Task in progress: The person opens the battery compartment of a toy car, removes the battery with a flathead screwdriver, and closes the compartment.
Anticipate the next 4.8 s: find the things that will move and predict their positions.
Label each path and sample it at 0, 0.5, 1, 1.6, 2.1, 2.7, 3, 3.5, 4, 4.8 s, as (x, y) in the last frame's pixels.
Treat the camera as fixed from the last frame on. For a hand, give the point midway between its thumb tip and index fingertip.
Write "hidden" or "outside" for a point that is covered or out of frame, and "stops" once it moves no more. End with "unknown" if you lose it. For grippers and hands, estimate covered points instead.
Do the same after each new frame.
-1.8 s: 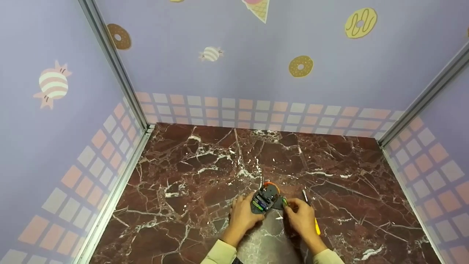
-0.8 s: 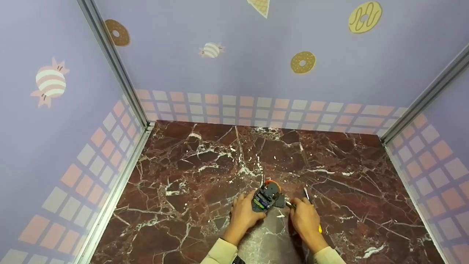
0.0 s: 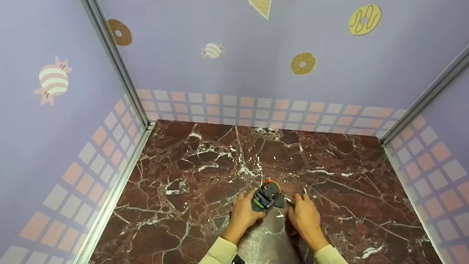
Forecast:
blue battery: (261, 200) (261, 200) (261, 200) (261, 200) (262, 200) (265, 199) (267, 198) (275, 200) (284, 204) (290, 208)
right hand: (290, 199) (277, 194) (266, 197) (263, 200) (264, 198) (267, 196) (271, 195) (278, 197) (286, 201) (292, 206)

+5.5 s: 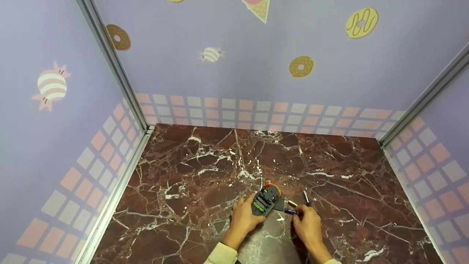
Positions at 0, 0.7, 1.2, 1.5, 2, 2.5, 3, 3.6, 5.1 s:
green battery: (259, 208) (259, 208) (259, 208) (259, 208) (258, 207) (259, 207) (259, 206) (261, 206) (279, 211)
right hand: (293, 209) (282, 203) (265, 204) (264, 204) (262, 203) (262, 202) (261, 202) (259, 203) (279, 207)

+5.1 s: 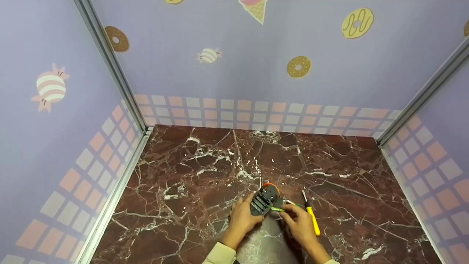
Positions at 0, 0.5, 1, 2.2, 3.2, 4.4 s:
right hand: (278, 206) (285, 211) (286, 213) (283, 207) (267, 199) (262, 199)

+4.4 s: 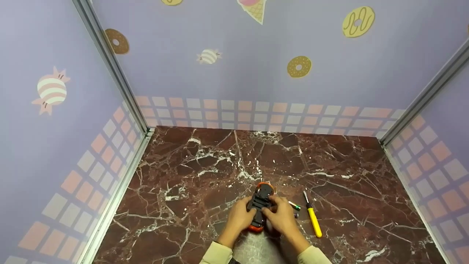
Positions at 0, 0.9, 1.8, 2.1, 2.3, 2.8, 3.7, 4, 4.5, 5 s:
right hand: (263, 200) (261, 202) (270, 194) (270, 193) (270, 193) (270, 196) (271, 194) (273, 192) (274, 189) (271, 184)

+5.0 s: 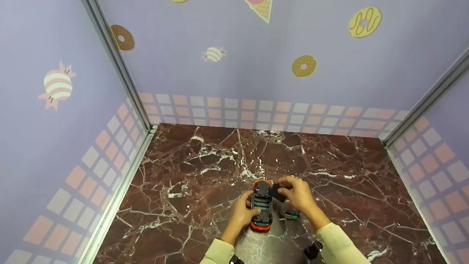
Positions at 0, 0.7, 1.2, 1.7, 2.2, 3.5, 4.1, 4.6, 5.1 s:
black battery cover: (278, 192) (260, 200) stops
right hand: (274, 183) (259, 192) stops

